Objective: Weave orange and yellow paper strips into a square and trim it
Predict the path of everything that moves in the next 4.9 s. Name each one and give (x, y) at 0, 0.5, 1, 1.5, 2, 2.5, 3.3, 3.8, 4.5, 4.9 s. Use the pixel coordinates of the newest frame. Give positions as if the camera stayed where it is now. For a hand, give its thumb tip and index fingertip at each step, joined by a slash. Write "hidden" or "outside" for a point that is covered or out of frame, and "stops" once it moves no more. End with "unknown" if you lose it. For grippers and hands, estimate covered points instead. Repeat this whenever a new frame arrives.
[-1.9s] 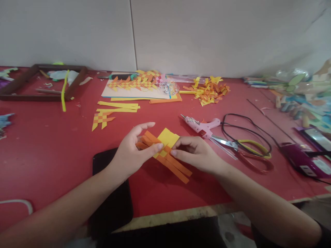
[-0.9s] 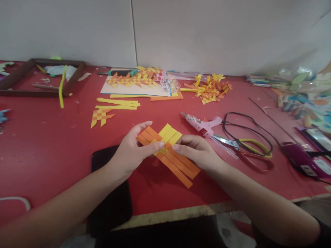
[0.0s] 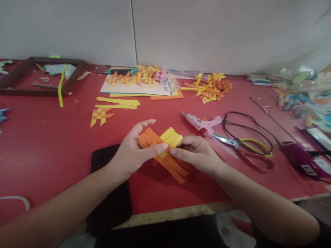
woven orange and yellow paper strips: (163, 149) (163, 151) (165, 151) (163, 147) (161, 152) (162, 157) (166, 156) (163, 152) (161, 148) (165, 158)
left hand: (167, 144)/(154, 122) (166, 145)/(156, 124) (164, 139)/(153, 121) (167, 145)/(155, 124) (170, 150)/(160, 130) (171, 156)/(164, 133) (174, 158)/(166, 141) (169, 149)/(167, 142) (164, 138)/(162, 140) (171, 153)/(169, 149)
right hand: (170, 151)/(169, 153) (170, 152)/(167, 150) (171, 149)/(168, 151) (169, 152)/(166, 151) (173, 148)/(172, 150) (173, 149)/(176, 154) (179, 134)/(174, 146) (173, 140)/(171, 143) (182, 128)/(183, 139) (175, 136)/(176, 148)

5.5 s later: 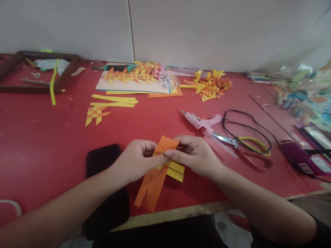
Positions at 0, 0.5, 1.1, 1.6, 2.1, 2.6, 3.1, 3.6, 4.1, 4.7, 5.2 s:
left hand: (172, 162)/(168, 161) (174, 165)/(169, 163) (174, 158)/(171, 155) (173, 161)/(169, 157) (173, 158)/(166, 159) (174, 157)/(171, 152) (171, 161)/(168, 158) (174, 159)/(170, 157) (171, 152)/(168, 153) (173, 160)/(170, 158) (176, 171)/(166, 168)
right hand: (165, 152)/(167, 153) (186, 127)/(186, 137) (184, 132)/(185, 138) (166, 147)/(170, 154) (173, 139)/(173, 146) (175, 137)/(176, 148) (167, 146)/(171, 154) (174, 138)/(174, 145) unknown

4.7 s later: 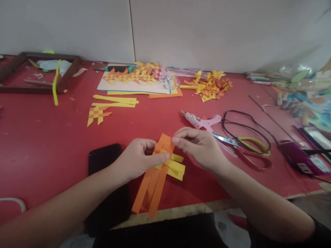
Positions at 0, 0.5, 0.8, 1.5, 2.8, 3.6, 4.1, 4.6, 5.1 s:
woven orange and yellow paper strips: (161, 162) (161, 169) (162, 169) (163, 145) (168, 144) (170, 146) (171, 143) (169, 140) (155, 124)
left hand: (174, 159)/(170, 157) (176, 170)/(167, 167) (178, 166)/(170, 166) (163, 134)/(166, 143) (166, 143)/(157, 154) (171, 152)/(165, 157) (171, 152)/(168, 157) (168, 148)/(167, 150) (158, 132)/(157, 138)
right hand: (175, 136)/(176, 141) (170, 145)/(172, 146) (193, 119)/(198, 133) (172, 139)/(176, 146) (170, 146)/(179, 149) (172, 150)/(168, 149) (173, 148)/(170, 148) (187, 126)/(185, 136) (183, 132)/(186, 139)

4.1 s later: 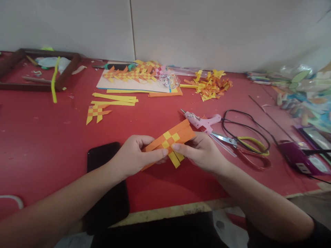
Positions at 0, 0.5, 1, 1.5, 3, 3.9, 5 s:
woven orange and yellow paper strips: (170, 142) (169, 139) (154, 123) (172, 143) (170, 134) (171, 135) (162, 145)
left hand: (170, 151)/(167, 155) (168, 147)/(166, 149) (158, 131)/(156, 136) (171, 151)/(167, 155) (161, 134)/(158, 130) (163, 134)/(154, 136) (167, 170)/(161, 145)
right hand: (172, 146)/(169, 147) (186, 125)/(185, 135) (183, 131)/(185, 138) (179, 138)/(174, 141) (176, 136)/(177, 130) (184, 141)/(177, 144) (171, 142)/(163, 140)

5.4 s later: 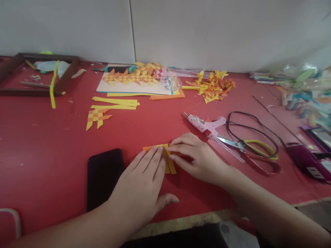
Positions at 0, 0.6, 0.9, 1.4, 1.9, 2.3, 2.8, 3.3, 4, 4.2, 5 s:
woven orange and yellow paper strips: (163, 154) (164, 162) (165, 163) (165, 164) (165, 164) (166, 164) (167, 165) (166, 164) (166, 163) stops
left hand: (180, 197)/(165, 157) (171, 180)/(166, 162) (158, 173)/(164, 164) (166, 173)/(163, 167) (156, 173)/(158, 173) (160, 174)/(161, 172) (156, 172)/(162, 168) (157, 173)/(162, 166) (158, 173)/(164, 165) (159, 173)/(166, 164) (160, 173)/(168, 166)
right hand: (173, 153)/(167, 151) (177, 149)/(179, 152) (180, 145)/(181, 145) (172, 162)/(168, 160) (168, 174)/(167, 161) (167, 167)/(166, 161) (166, 153)/(168, 155) (176, 158)/(164, 160) (174, 154)/(160, 151) (174, 150)/(168, 148) (176, 148)/(177, 148)

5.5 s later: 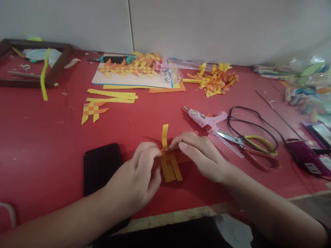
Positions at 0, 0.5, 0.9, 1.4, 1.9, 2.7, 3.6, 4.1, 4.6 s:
left hand: (154, 166)/(161, 157) (159, 166)/(162, 158) (158, 167)/(162, 155) (167, 176)/(166, 168) (170, 175)/(167, 163) (171, 178)/(170, 160) (170, 178)/(169, 160) (170, 178)/(169, 160) (164, 160)/(160, 145)
right hand: (179, 142)/(172, 152) (178, 147)/(171, 148) (172, 147)/(172, 149) (169, 148)/(170, 149) (169, 147)/(170, 149) (170, 147)/(171, 148) (175, 146)/(172, 147) (174, 146)/(171, 147) (175, 151)/(175, 152)

